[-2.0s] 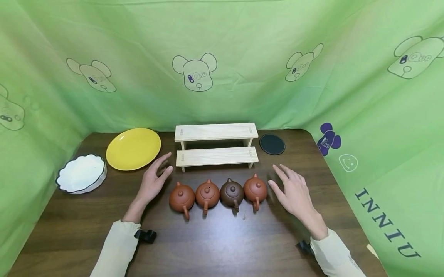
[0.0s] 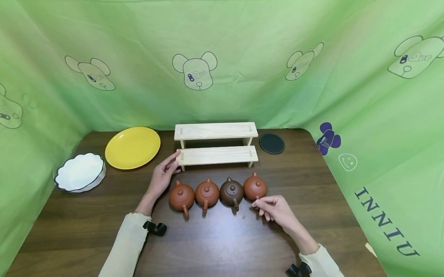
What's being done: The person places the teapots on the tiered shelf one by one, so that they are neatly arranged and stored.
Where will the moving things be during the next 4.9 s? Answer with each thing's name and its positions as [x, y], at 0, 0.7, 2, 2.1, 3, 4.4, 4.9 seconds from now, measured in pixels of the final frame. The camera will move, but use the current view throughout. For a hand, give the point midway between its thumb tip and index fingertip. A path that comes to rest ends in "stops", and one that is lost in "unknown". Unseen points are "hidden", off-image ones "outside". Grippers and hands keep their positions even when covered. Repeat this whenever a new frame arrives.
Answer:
reddish-brown clay teapot: [255, 189] [258, 184] [254, 171] [252, 170] [230, 151] [208, 129] [203, 125]
right hand: [257, 206] [262, 200] [257, 188] [255, 186] [231, 165] [206, 138] [201, 135]

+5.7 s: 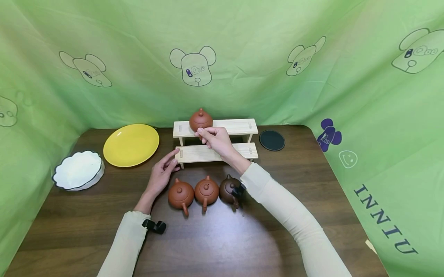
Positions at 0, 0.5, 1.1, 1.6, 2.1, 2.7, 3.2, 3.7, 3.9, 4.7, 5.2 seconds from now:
right hand: [199, 132] [202, 132] [209, 136] [217, 148] [227, 163] [240, 179] [245, 190] [247, 200] [245, 204] [235, 207] [236, 207]

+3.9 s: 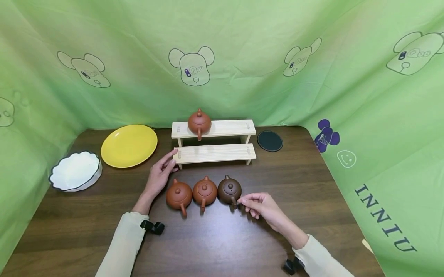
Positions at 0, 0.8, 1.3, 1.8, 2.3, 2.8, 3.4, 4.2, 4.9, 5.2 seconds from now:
dark brown clay teapot: [230, 190] [229, 190] [230, 190] [232, 186] [238, 177] [238, 164] [236, 147] [233, 129] [230, 124] [231, 124]
right hand: [243, 204] [233, 207] [233, 207] [237, 202] [242, 192] [243, 179] [240, 158] [235, 137] [232, 130] [233, 129]

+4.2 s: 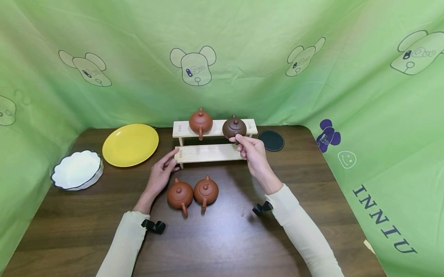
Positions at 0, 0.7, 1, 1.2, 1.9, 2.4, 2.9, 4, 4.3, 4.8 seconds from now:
right hand: [237, 137] [234, 130] [234, 129] [235, 129] [243, 134] [242, 143] [239, 158] [223, 193] [217, 203] [211, 210]

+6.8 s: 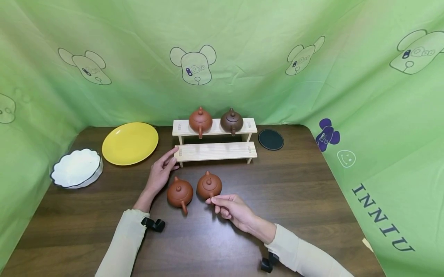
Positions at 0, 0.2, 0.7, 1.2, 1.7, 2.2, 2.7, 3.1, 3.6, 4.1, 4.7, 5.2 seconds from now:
reddish-brown clay teapot: [209, 186] [210, 180] [209, 164] [208, 153] [206, 147] stops
right hand: [210, 203] [211, 197] [211, 178] [208, 166] [205, 158] [204, 155] [206, 155] [209, 156] [212, 158] [211, 168] [206, 184] [198, 200]

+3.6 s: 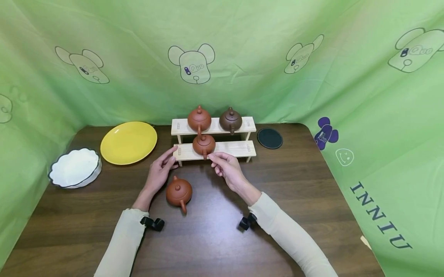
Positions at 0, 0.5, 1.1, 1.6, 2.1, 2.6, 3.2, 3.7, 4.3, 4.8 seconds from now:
reddish-brown clay teapot: [179, 192] [179, 192] [179, 192] [179, 192] [179, 192] [179, 192] [179, 193] [180, 192] [190, 187] [204, 183]
right hand: [211, 157] [210, 167] [205, 183] [197, 199] [191, 209] [183, 214] [181, 211] [183, 211] [194, 205] [208, 201]

